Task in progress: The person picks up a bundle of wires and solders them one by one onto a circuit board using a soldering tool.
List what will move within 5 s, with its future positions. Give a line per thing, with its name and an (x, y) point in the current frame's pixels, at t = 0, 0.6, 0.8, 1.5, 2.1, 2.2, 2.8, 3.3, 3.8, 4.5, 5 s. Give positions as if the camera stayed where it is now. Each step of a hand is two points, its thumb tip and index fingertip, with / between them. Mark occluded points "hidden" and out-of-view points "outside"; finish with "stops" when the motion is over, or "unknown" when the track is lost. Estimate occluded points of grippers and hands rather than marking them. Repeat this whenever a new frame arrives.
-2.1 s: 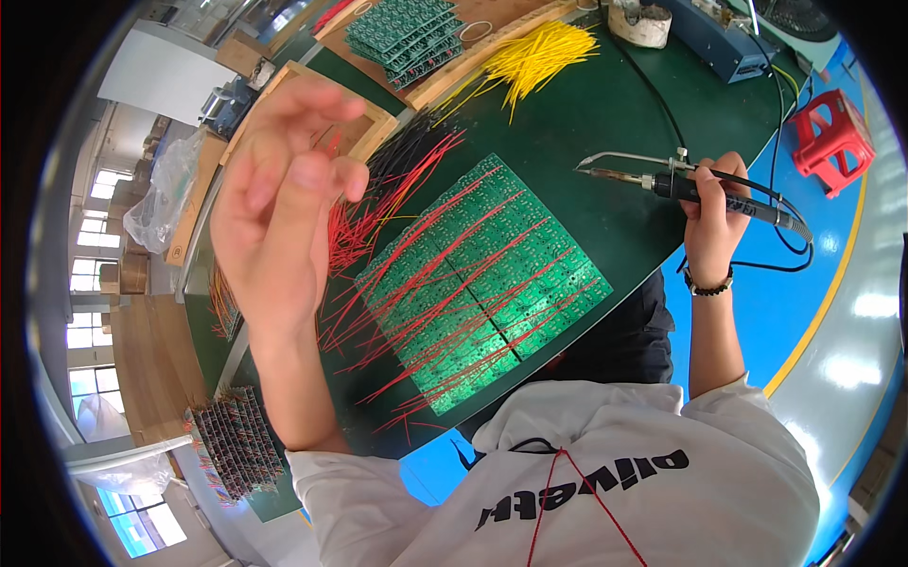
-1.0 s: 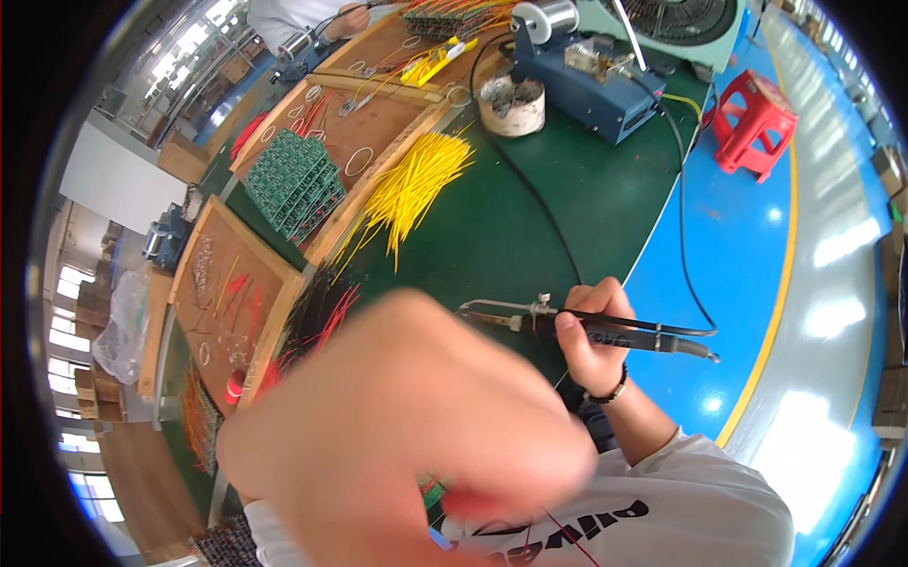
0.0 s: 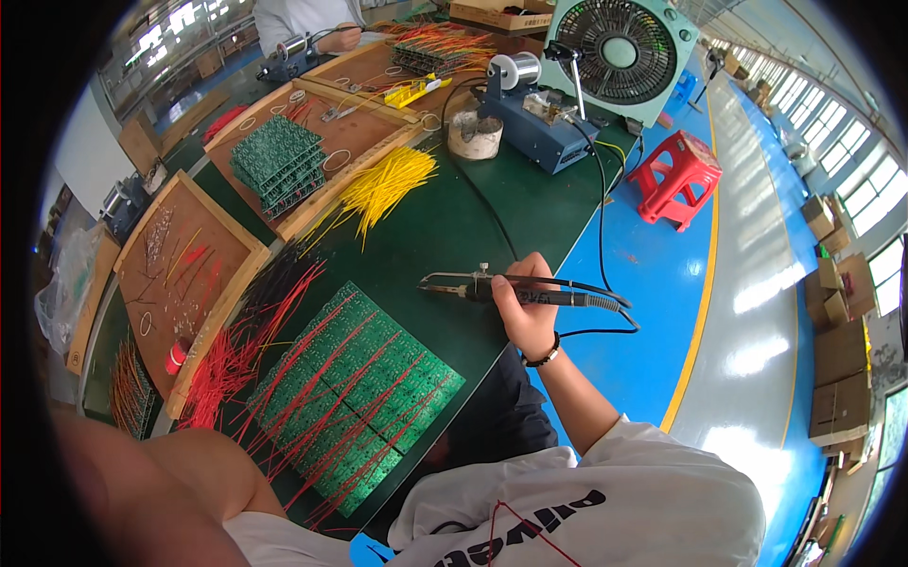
bundle of yellow wires: (386, 181) (386, 181) (386, 181) (386, 181) (407, 167) (407, 168) (363, 96) (397, 192) (411, 143) (453, 204) (390, 196)
left hand: (146, 465)/(126, 375) (250, 252)/(237, 140) (193, 188)/(205, 59) (389, 197)/(373, 178) (390, 168)/(390, 169) (388, 172)/(386, 172) (374, 101)/(363, 111) (416, 149)/(398, 181) (445, 140)/(440, 153) (450, 216)/(446, 204) (415, 147)/(409, 179)

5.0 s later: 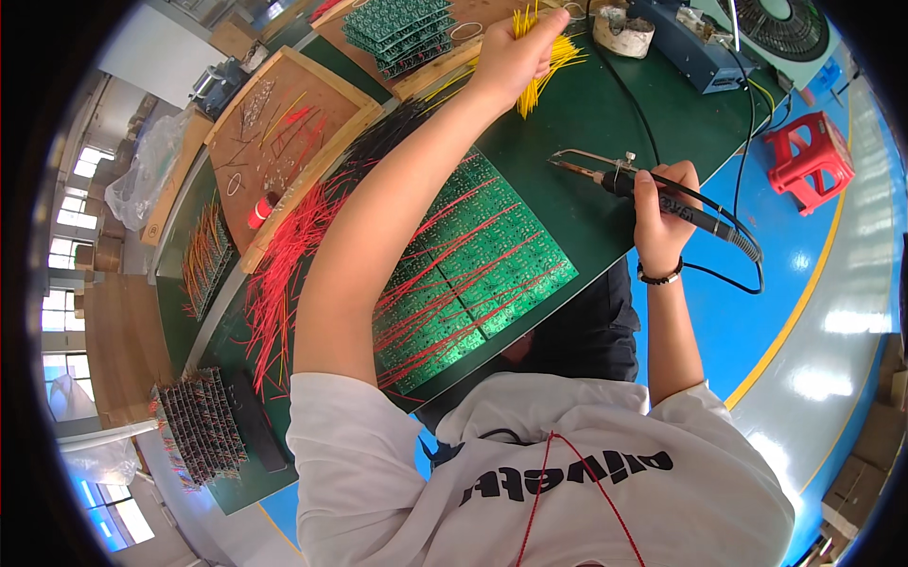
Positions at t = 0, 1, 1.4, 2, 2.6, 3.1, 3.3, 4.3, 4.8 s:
soldering iron with solder feeder: (650, 196) (659, 15) outside (515, 57) (484, 72) (464, 167) (446, 195) (418, 211) (409, 215)
bundle of yellow wires: (531, 60) (232, 315) (317, 300) (318, 290) (273, 286) (309, 335) (323, 346) (328, 330) (326, 328)
left hand: (560, 21)/(551, 53) (253, 278)/(256, 273) (319, 295)/(313, 289) (330, 279)/(319, 274) (312, 274)/(312, 268) (323, 295)/(319, 274) (332, 302)/(326, 283) (326, 297)/(323, 285) (322, 293)/(320, 282)
right hand: (636, 173)/(650, 188) (659, 13)/(669, 26) outside (521, 40)/(510, 48) (495, 53)/(476, 59) (450, 121)/(450, 93) (432, 161)/(433, 118) (409, 190)/(412, 155) (398, 199)/(402, 162)

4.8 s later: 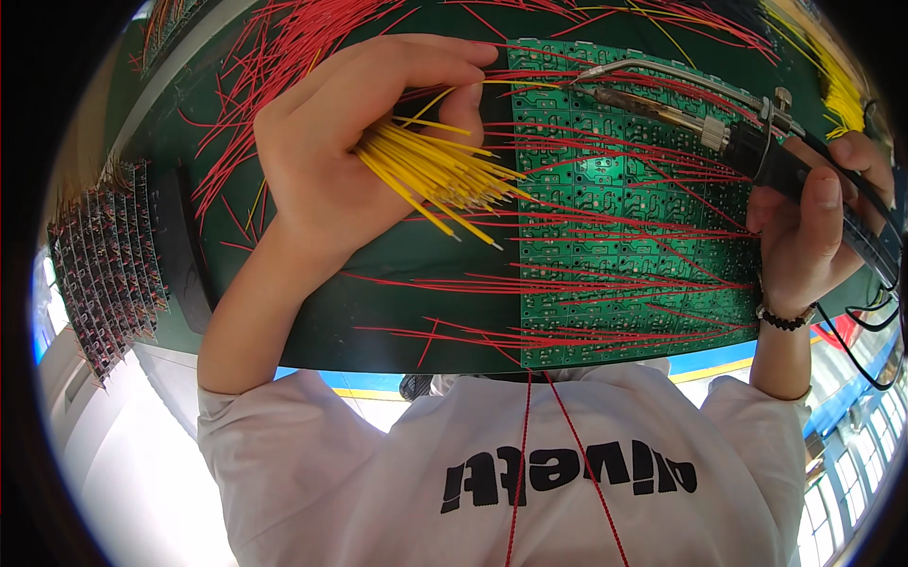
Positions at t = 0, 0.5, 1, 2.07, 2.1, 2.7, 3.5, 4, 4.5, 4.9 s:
soldering iron with solder feeder: (773, 163) (769, 161) (771, 167) (781, 187) (775, 185) (764, 172) (802, 186) (883, 166) (827, 154) (796, 156)
bundle of yellow wires: (427, 167) (430, 168) (435, 166) hidden hidden (447, 166) (425, 158) (490, 338) (560, 280) (567, 288)
right hand: (821, 173)/(836, 125) (829, 180)/(834, 133) (824, 179)/(840, 129) (835, 211)/(856, 166) (832, 215)/(856, 167) (806, 191)/(836, 143) (859, 226)/(866, 173) unknown

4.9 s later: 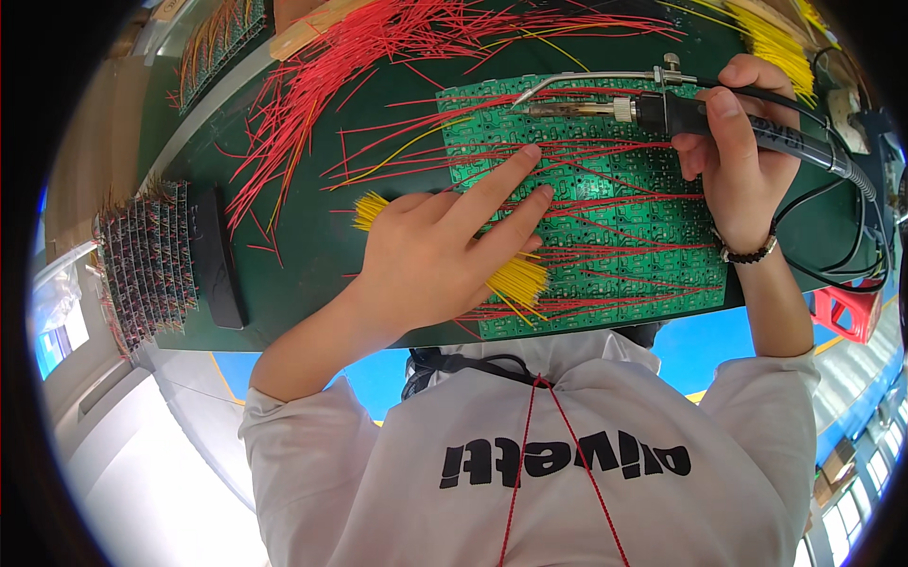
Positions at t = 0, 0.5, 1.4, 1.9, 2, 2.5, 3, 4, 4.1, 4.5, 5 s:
soldering iron with solder feeder: (692, 118) (726, 127) (720, 124) (705, 133) (702, 135) (701, 133) (722, 142) (742, 132) (743, 133) (728, 127) (704, 124)
bundle of yellow wires: (504, 272) (362, 171) (429, 191) (465, 184) (466, 185) (467, 184) (465, 181) (230, 182) (304, 199) (433, 197) (458, 166)
green circuit board panel with red wires: (536, 206) (545, 224) stops
left hand: (518, 236)/(539, 196) (389, 124)/(356, 108) (463, 124)/(471, 103) (466, 131)/(475, 116) (466, 129)/(475, 114) (467, 130)/(474, 114) (469, 129)/(475, 112) (332, 105)/(309, 89) (386, 117)/(381, 99) (458, 136)/(455, 119) (462, 131)/(471, 106)
right hand: (720, 97)/(723, 68) (756, 92)/(754, 72) (765, 118)/(769, 78) (743, 115)/(738, 74) (733, 112)/(732, 77) (738, 113)/(720, 86) (745, 129)/(728, 101) (765, 118)/(768, 100) (769, 124)/(772, 101) (755, 101)/(760, 78) (735, 106)/(743, 76)

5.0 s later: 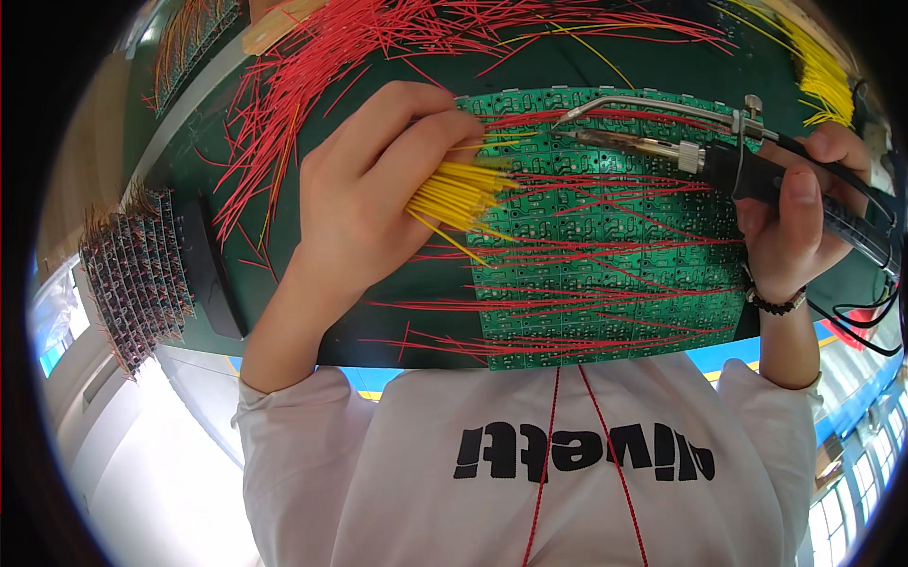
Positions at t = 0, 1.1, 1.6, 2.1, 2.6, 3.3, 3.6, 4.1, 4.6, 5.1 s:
soldering iron with solder feeder: (752, 174) (730, 164) (743, 168) (833, 189) (794, 194) (769, 178) (763, 174) (802, 183) (842, 203) (835, 202)
bundle of yellow wires: (454, 194) (470, 204) (468, 206) (260, 224) (504, 183) (516, 184) (515, 183) (517, 181) (223, 84) (367, 150)
left hand: (460, 146)/(470, 122) (480, 149)/(489, 124) (473, 148)/(489, 125) (298, 104)/(295, 75) (530, 133)/(548, 118) (525, 127)/(542, 113) (525, 130)/(539, 113) (528, 130)/(545, 115) (268, 6)/outside (534, 111)/(498, 76)
right hand: (796, 168)/(806, 124) (782, 154)/(786, 116) (793, 168)/(807, 114) (884, 192)/(862, 137) (836, 194)/(843, 155) (818, 168)/(817, 136) (813, 179)/(810, 142) (854, 187)/(851, 143) (886, 183)/(878, 143) (877, 210)/(853, 203)

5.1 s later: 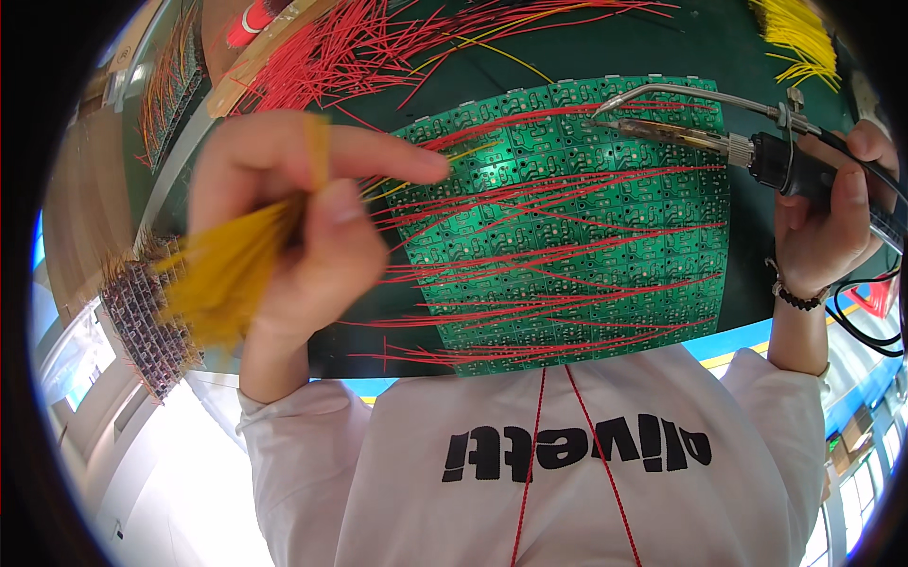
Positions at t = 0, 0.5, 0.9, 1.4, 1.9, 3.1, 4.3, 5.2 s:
soldering iron with solder feeder: (794, 167) (772, 165) (754, 160) (749, 159) (739, 158) (773, 161) (698, 203) (715, 208)
bundle of yellow wires: (238, 262) (442, 196) (465, 185) (471, 190) (469, 188) (190, 104) (423, 236) (424, 234)
green circuit board panel with red wires: (494, 235) (494, 235) (494, 235) (494, 235) (494, 235) (468, 242) stops
left hand: (355, 183)/(323, 163) (469, 152)/(477, 130) (470, 151)/(476, 134) (469, 155)/(473, 136) (471, 155)/(474, 137) (237, 63)/(270, 34) (424, 177)/(411, 160) (423, 173)/(408, 156)
right hand: (854, 170)/(821, 165) (821, 167)/(823, 127) (806, 151)/(807, 109) (802, 165)/(799, 118) (822, 146)/(796, 111) (823, 153)/(824, 117) (747, 212)/(784, 154) (744, 229)/(809, 198)

